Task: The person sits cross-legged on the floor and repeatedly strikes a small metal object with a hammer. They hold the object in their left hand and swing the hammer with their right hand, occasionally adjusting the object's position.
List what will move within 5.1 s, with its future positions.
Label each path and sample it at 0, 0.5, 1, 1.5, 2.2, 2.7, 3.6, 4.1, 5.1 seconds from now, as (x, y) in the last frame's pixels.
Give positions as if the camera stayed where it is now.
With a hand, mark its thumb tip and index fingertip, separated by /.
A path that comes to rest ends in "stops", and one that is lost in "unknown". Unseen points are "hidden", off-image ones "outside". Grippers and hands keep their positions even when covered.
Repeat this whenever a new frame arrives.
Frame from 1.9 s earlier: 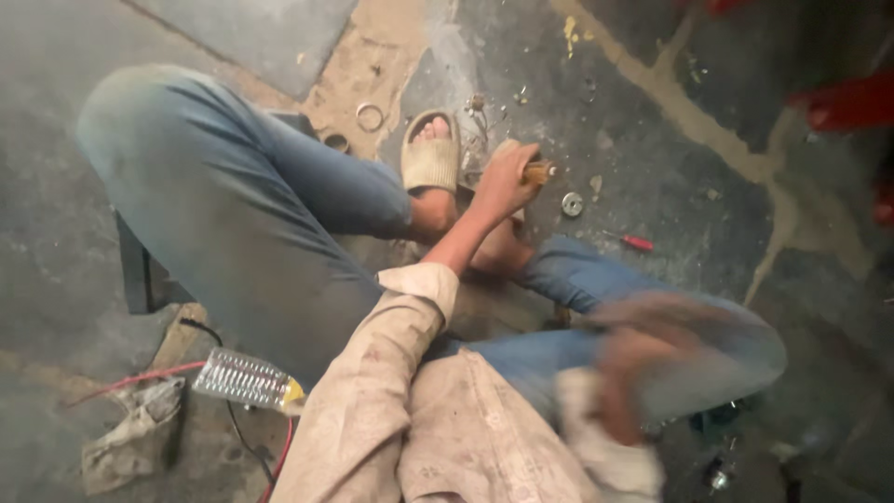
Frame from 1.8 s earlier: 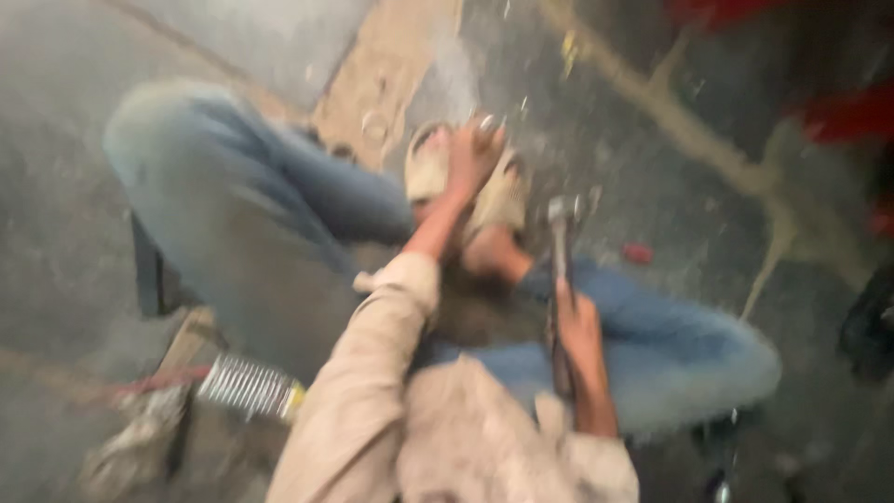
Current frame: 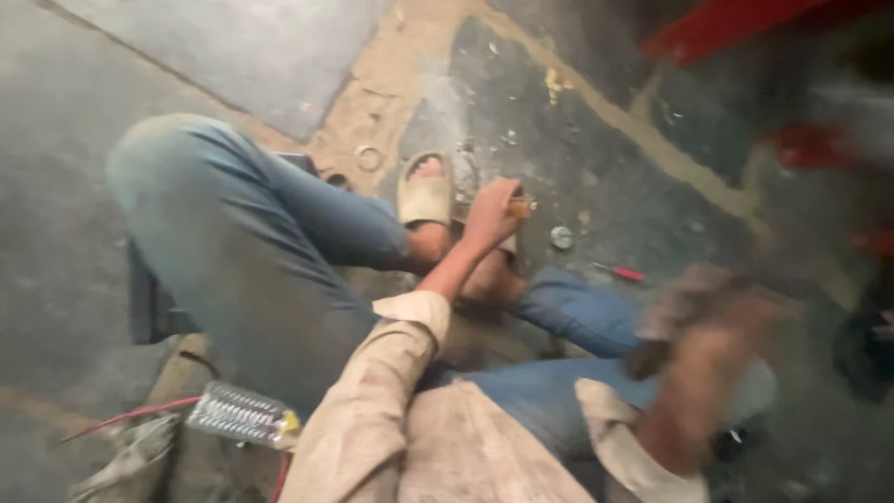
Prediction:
steel hammer with dark handle: (747, 286) (748, 313) (727, 250) (697, 230) (602, 271) (568, 282) (577, 249) (844, 382) (575, 272)
screwdriver with amber handle: (511, 207) (525, 233) (524, 203) (513, 186) (472, 150) (483, 158) (506, 196) (511, 196) (491, 187)
left hand: (532, 203)/(526, 191) (537, 234)/(541, 209) (545, 201)/(538, 185) (529, 185)/(521, 165) (501, 142)/(482, 147) (514, 152)/(492, 168) (528, 198)/(527, 183) (529, 204)/(526, 186) (513, 185)/(500, 194)
right hand: (713, 305)/(702, 298) (742, 369)/(677, 333) (729, 295)/(658, 292) (686, 272)/(662, 281) (614, 293)/(594, 318) (578, 299)/(560, 321) (579, 286)/(577, 294) (749, 340)/(698, 320) (586, 297)/(568, 321)

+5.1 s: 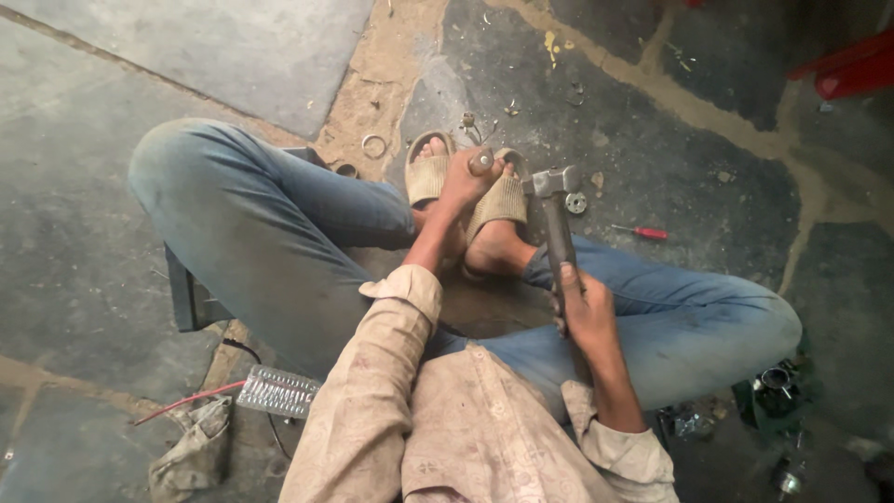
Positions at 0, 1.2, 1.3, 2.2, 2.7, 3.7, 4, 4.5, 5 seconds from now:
steel hammer with dark handle: (559, 245) (599, 224) (581, 231) (798, 271) (574, 239) (550, 230) (810, 376) (575, 230) (549, 241)
screwdriver with amber handle: (478, 166) (479, 160) (477, 161) (491, 175) (480, 163) (492, 179) (495, 179) (473, 163) (477, 169)
left hand: (500, 162)/(488, 173) (501, 156)/(491, 158) (501, 158)/(490, 164) (510, 173)/(503, 173) (503, 165)/(498, 157) (510, 178)/(502, 181) (513, 189)/(506, 178) (496, 160)/(486, 159) (498, 169)/(488, 170)
right hand: (569, 269)/(556, 294) (607, 250)/(581, 275) (596, 256)/(571, 284) (728, 253)/(686, 259) (582, 263)/(564, 293) (562, 264)/(551, 289) (756, 347)/(690, 322) (590, 259)/(577, 288) (563, 263)/(550, 290)

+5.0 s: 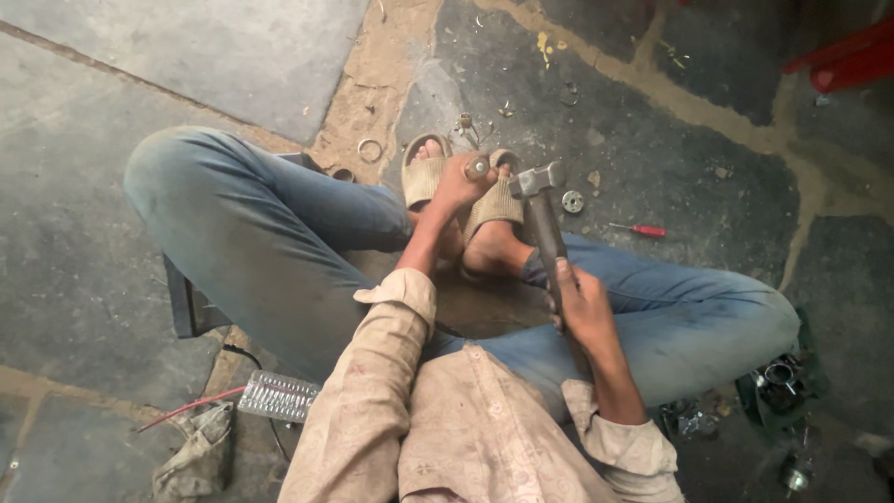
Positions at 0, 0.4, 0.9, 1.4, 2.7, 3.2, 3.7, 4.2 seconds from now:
steel hammer with dark handle: (549, 240) (543, 239) (526, 235) (559, 240) (554, 244) (544, 247) (759, 235) (575, 210)
screwdriver with amber handle: (475, 169) (476, 172) (483, 180) (487, 181) (454, 152) (467, 164) (482, 179) (474, 168)
left hand: (496, 168)/(486, 170) (503, 169)/(490, 174) (500, 185)/(501, 178) (508, 181)/(508, 169) (480, 148)/(470, 151) (489, 164)/(477, 170) (506, 172)/(493, 176) (500, 168)/(490, 163)
right hand: (564, 263)/(551, 291) (557, 260)/(547, 287) (525, 259)/(541, 255) (567, 259)/(580, 257) (562, 266)/(551, 294) (554, 269)/(544, 295) (681, 275)/(641, 279) (576, 241)/(571, 265)

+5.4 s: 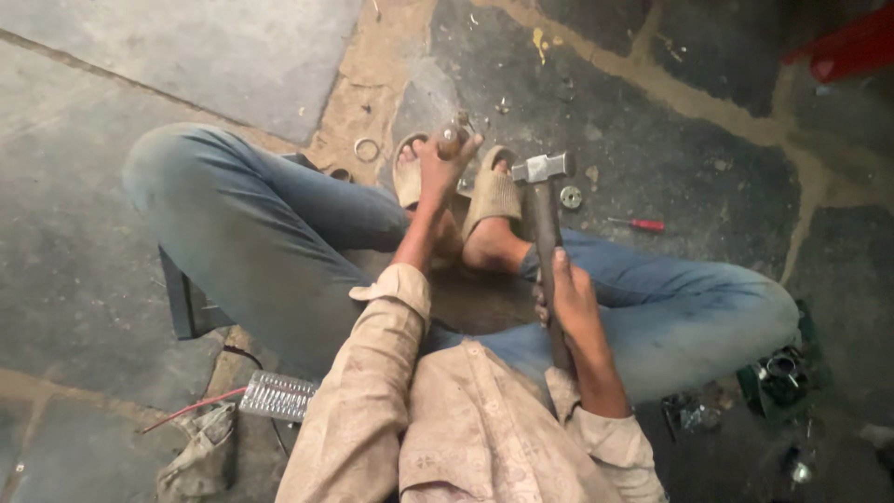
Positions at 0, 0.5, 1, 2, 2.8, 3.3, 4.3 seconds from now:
steel hammer with dark handle: (548, 235) (543, 233) (735, 173) (539, 213) (574, 223) (535, 233) (538, 207)
screwdriver with amber handle: (448, 144) (460, 149) (483, 160) (464, 158) (475, 161) (455, 151) (471, 165)
left hand: (478, 140)/(466, 141) (487, 144)/(477, 151) (502, 154)/(495, 156) (487, 151)/(475, 160) (491, 157)/(480, 160) (481, 147)/(470, 153) (491, 165)/(483, 163)
right hand: (563, 253)/(543, 280) (560, 250)/(541, 277) (679, 231)/(636, 232) (543, 240)/(536, 264) (544, 235)/(556, 248) (539, 255)/(529, 276) (542, 237)/(549, 247)

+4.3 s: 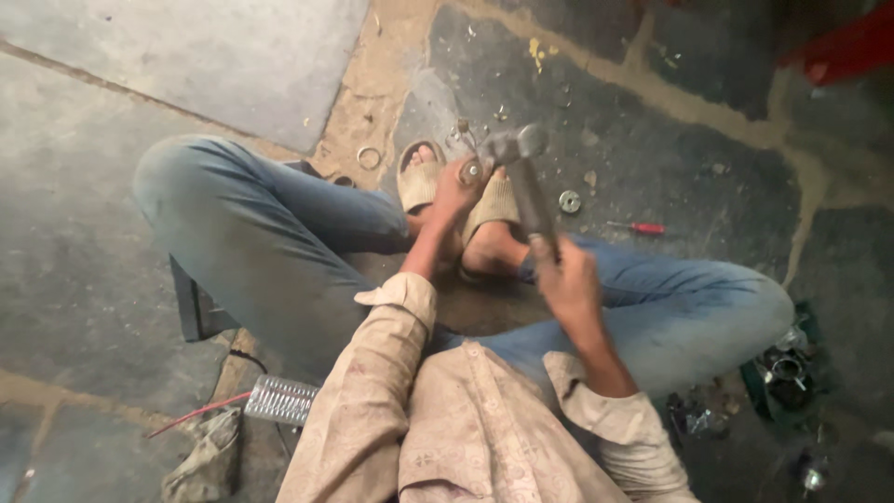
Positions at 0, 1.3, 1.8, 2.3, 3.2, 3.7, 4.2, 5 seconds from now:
steel hammer with dark handle: (534, 210) (528, 232) (636, 233) (537, 227) (645, 159) (608, 181) (589, 191) (539, 210)
screwdriver with amber handle: (469, 172) (461, 166) (480, 161) (464, 156) (454, 158) (467, 160) (472, 160) (470, 152)
left hand: (489, 171)/(481, 169) (483, 154)/(471, 160) (495, 166)/(489, 156) (486, 148)/(476, 155) (478, 148)/(473, 152) (487, 149)/(478, 156) (495, 150)/(485, 157) (493, 142)/(482, 149)
right hand: (537, 239)/(545, 249) (535, 252)/(528, 278) (573, 250)/(570, 258) (549, 248)/(535, 275) (628, 223)/(601, 232) (619, 233)/(587, 255) (600, 242)/(578, 258) (558, 248)/(551, 268)

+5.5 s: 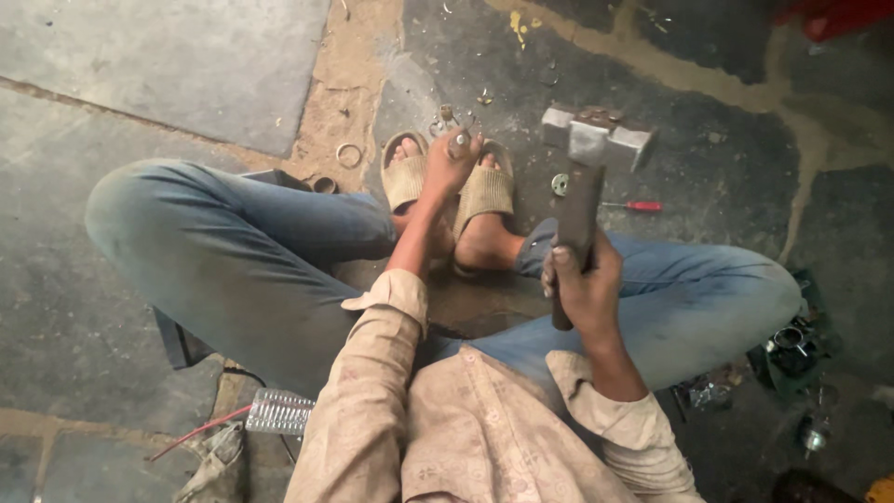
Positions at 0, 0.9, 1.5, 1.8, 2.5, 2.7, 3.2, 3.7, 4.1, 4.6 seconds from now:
steel hammer with dark handle: (581, 207) (525, 200) (545, 199) (544, 204) (537, 195) (793, 243) (569, 204) (531, 230) (566, 186) (563, 204)
screwdriver with amber handle: (458, 145) (479, 154) (464, 144) (460, 144) (468, 150) (474, 148) (470, 140) (455, 138) (466, 139) (466, 131)
left hand: (480, 138)/(468, 146) (498, 148)/(489, 128) (487, 135)/(476, 140) (481, 137)/(470, 145) (488, 143)/(476, 148) (492, 144)/(481, 140) (485, 138)/(473, 129) (477, 126)/(467, 134) (488, 131)/(480, 134) (485, 131)/(474, 133)
right hand: (559, 247)/(560, 246) (523, 222)/(546, 233) (542, 226)/(542, 251) (541, 227)/(540, 250) (540, 232)/(547, 241) (718, 244)/(682, 241) (566, 229)/(560, 253) (537, 248)/(534, 269) (571, 221)/(571, 240) (548, 221)/(552, 250)

